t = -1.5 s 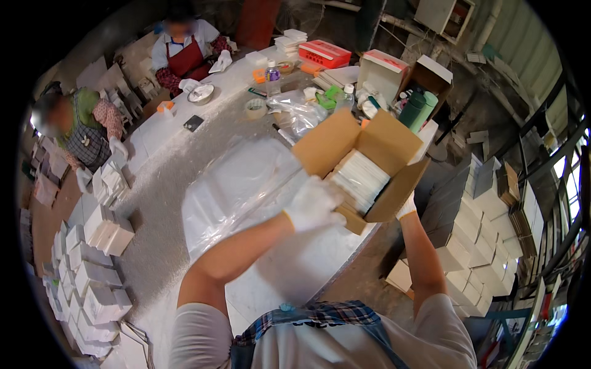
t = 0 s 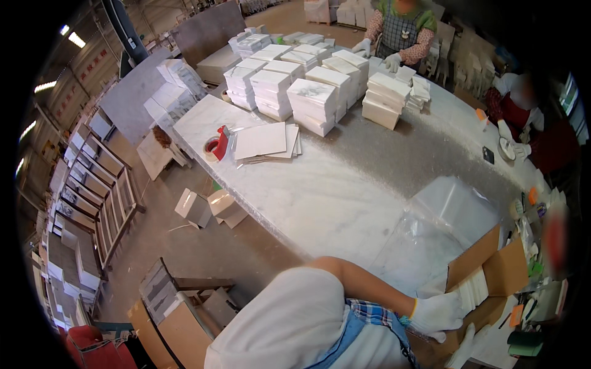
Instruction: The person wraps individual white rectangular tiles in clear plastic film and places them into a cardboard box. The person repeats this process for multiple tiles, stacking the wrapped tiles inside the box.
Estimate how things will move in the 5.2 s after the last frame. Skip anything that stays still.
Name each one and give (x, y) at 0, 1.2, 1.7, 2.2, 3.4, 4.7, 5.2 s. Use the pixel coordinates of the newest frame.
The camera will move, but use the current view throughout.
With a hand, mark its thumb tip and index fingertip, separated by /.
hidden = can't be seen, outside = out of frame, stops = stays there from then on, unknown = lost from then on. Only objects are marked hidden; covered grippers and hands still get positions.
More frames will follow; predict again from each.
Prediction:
white liner sheet: (260, 140) (255, 120) (397, 215) (476, 303) (473, 293) (468, 288) (468, 288)
left hand: (441, 338)/(449, 321) (254, 130)/(253, 124) (324, 171)/(333, 169) (346, 225)/(350, 223) (338, 252)/(343, 251) (290, 163)/(294, 139) unknown
right hand: (471, 328)/(483, 323) (331, 222)/(339, 210) (415, 253)/(422, 243) (492, 315)/(492, 318) (442, 296)/(449, 296) (407, 222)/(420, 224) (426, 199)/(445, 200)

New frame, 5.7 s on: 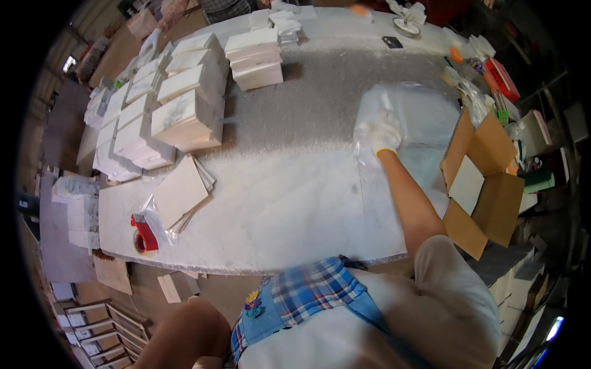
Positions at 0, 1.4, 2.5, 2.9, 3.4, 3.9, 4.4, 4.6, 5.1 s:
clear plastic film sheet: (388, 157) (352, 146) (335, 169) (331, 156) (255, 220) (198, 268) (192, 260) (209, 245) (253, 233)
right hand: (374, 119)/(380, 114) (354, 133)/(353, 127) (379, 140)/(385, 136) (365, 145)/(360, 137) (259, 200)/(253, 168) (219, 267)/(213, 259) (264, 290)/(256, 288) (275, 293)/(267, 286) (292, 290)/(291, 284)

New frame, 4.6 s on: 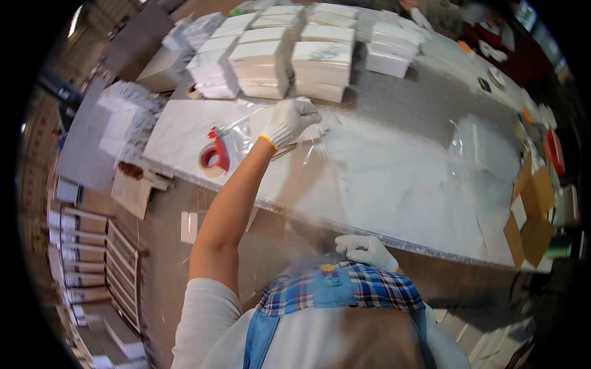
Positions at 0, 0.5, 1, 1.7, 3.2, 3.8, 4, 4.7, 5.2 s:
clear plastic film sheet: (314, 180) (346, 190) (370, 191) (385, 184) (387, 169) (389, 173) (388, 171) (389, 165) (383, 168)
white rectangular tile: hidden (394, 33) (394, 33) (394, 33) (394, 33) (394, 33) (394, 33) (393, 37) (405, 40)
left hand: (316, 118)/(312, 116) (376, 140)/(374, 138) (398, 150)/(397, 148) (398, 154)/(392, 151) (398, 177)/(400, 162) (405, 172)/(404, 149) (399, 153)/(397, 133) (386, 47)/(391, 32) (396, 49)/(397, 33)
right hand: (347, 254)/(339, 246) (351, 260)/(350, 255) (376, 258)/(375, 260) (409, 157)/(405, 157) (410, 143)/(410, 144) stops

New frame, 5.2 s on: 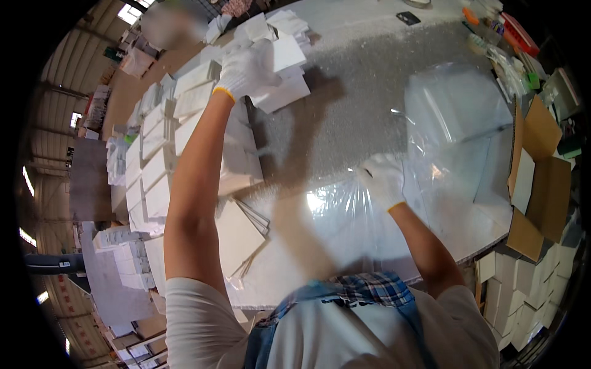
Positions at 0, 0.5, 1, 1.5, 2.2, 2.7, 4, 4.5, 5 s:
clear plastic film sheet: (346, 217) (348, 225) (348, 221) (349, 222) (350, 236) (348, 242) (344, 249) (357, 258) (352, 261)
white rectangular tile: (277, 57) (349, 218) (349, 219) (348, 222) (348, 226) (348, 226) (348, 226) hidden hidden
white rectangular tile: hidden (262, 62) (262, 62) (262, 62) (262, 62) (262, 62) (340, 202) (351, 222) (354, 227)
left hand: (275, 76)/(264, 54) (351, 234)/(344, 201) (354, 235)/(346, 204) (354, 236)/(343, 204) (326, 237)/(324, 239) (317, 228)/(311, 222) (340, 218)/(329, 183) (352, 243)/(342, 203) (357, 241)/(352, 215)
right hand: (361, 169)/(364, 170) (360, 169)/(363, 168) (361, 169)/(364, 167) (363, 171)/(364, 168) (378, 230)/(378, 226) (380, 242)/(371, 233) (377, 242)/(372, 234) (380, 250)/(386, 230) (380, 288)/(386, 279)

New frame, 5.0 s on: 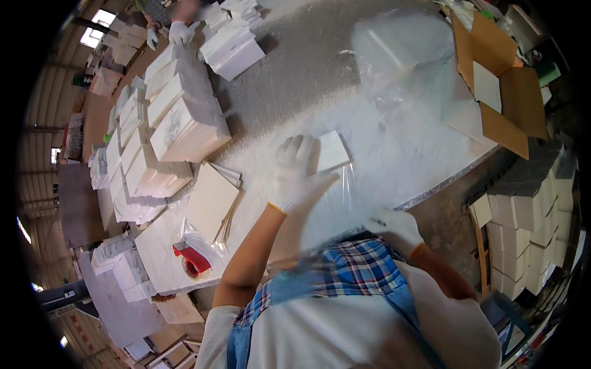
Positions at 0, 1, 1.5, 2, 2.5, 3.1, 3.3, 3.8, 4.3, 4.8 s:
clear plastic film sheet: (332, 203) (331, 203) (301, 128) (303, 127) (299, 129) (299, 131) (298, 128) (296, 118) (291, 116) (276, 104)
white rectangular tile: (224, 40) (224, 40) (224, 40) (224, 40) (226, 34) (224, 39) (246, 41) (313, 152) stops
left hand: (328, 171)/(316, 142) (313, 186)/(307, 172) (291, 132)/(296, 137) (289, 136)/(291, 146) (240, 53)/(223, 34) (229, 52)/(217, 35) (244, 63)/(233, 36) (320, 170)/(305, 137) (323, 172)/(306, 139) (286, 111)/(273, 102)
right hand: (368, 226)/(373, 218) (358, 215)/(354, 223) (298, 69)/(292, 78) (320, 120)/(327, 101) (314, 118)/(313, 102) (311, 119)/(310, 101) (314, 117)/(313, 100) (315, 116)/(312, 102) (315, 114)/(312, 100) (282, 60)/(283, 46)

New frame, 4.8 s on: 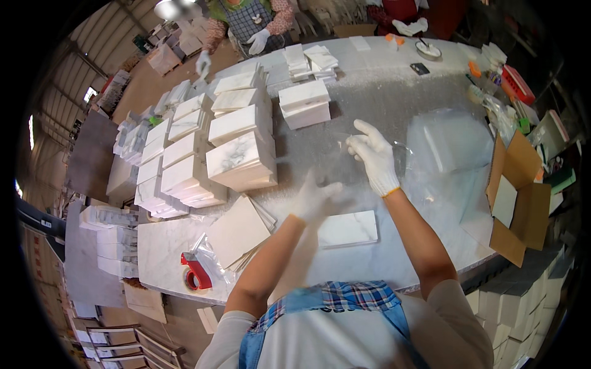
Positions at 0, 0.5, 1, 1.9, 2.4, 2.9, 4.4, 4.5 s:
clear plastic film sheet: (334, 175) (356, 213) (348, 251) hidden hidden hidden (343, 200) (342, 201)
white rectangular tile: (303, 93) (303, 93) (303, 93) (307, 93) (305, 94) (344, 205) (349, 228) (349, 228)
left hand: (339, 184)/(328, 169) (341, 208)/(344, 198) (333, 290)/(338, 287) (304, 106)/(302, 80) (299, 106)/(295, 89) (346, 225)/(332, 190) (331, 200)/(329, 204) (331, 199)/(328, 204)
right hand: (353, 140)/(356, 125) (379, 202)/(375, 184) (358, 294)/(358, 291) unknown

